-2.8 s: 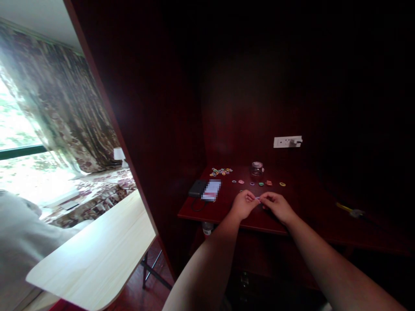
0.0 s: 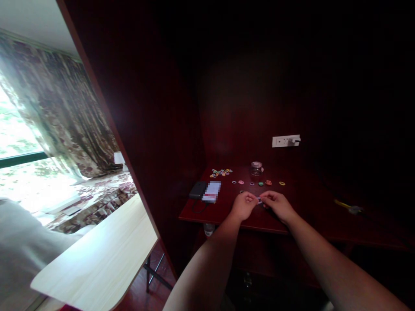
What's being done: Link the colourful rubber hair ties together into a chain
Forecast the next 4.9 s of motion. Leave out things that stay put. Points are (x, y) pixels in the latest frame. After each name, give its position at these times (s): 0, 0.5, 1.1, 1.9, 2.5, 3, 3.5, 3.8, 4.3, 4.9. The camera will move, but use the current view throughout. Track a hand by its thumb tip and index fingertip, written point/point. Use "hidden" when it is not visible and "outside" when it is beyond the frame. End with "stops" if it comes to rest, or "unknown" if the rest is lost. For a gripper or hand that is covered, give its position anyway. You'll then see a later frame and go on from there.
purple hair tie: (259, 200) (258, 199) (260, 198) (261, 187) (255, 175) (254, 179) (253, 182) stops
left hand: (258, 200)/(257, 200) (256, 198)/(255, 199) (259, 199)/(257, 200) (262, 188)/(259, 188) (255, 175)/(253, 175) (253, 178)/(252, 177) (251, 180)/(250, 180) (252, 179)/(251, 181) (254, 180)/(254, 178) (258, 187)/(256, 184)
right hand: (260, 198)/(260, 198) (260, 198)/(259, 199) (261, 197)/(261, 197) (260, 179)/(259, 189) (257, 172)/(258, 176) (260, 173)/(258, 173) (265, 172)/(263, 173) (263, 175)/(259, 176) (266, 174)/(262, 174) (268, 177)/(264, 177)

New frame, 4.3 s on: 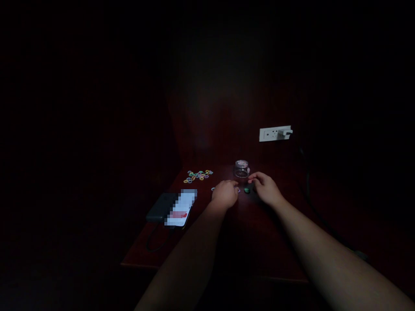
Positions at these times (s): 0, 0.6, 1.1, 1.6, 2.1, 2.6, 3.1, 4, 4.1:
yellow hair tie: (187, 181) (187, 181) (187, 181) (187, 181) (187, 181) hidden hidden (249, 211) (249, 212)
left hand: (239, 188)/(238, 184) (243, 198)/(241, 192) (229, 211)/(228, 202) (225, 214)/(227, 211) (225, 212)/(227, 211) (184, 182)/(184, 183) (185, 181)/(183, 183) (251, 217)/(249, 216) (250, 217)/(249, 216)
right hand: (254, 180)/(249, 180) (256, 184)/(251, 184) (252, 198)/(245, 197) (257, 202)/(257, 206) (254, 202)/(255, 208) (247, 203)/(249, 210) (249, 202)/(248, 208) (252, 218)/(252, 220) (252, 218)/(253, 220)

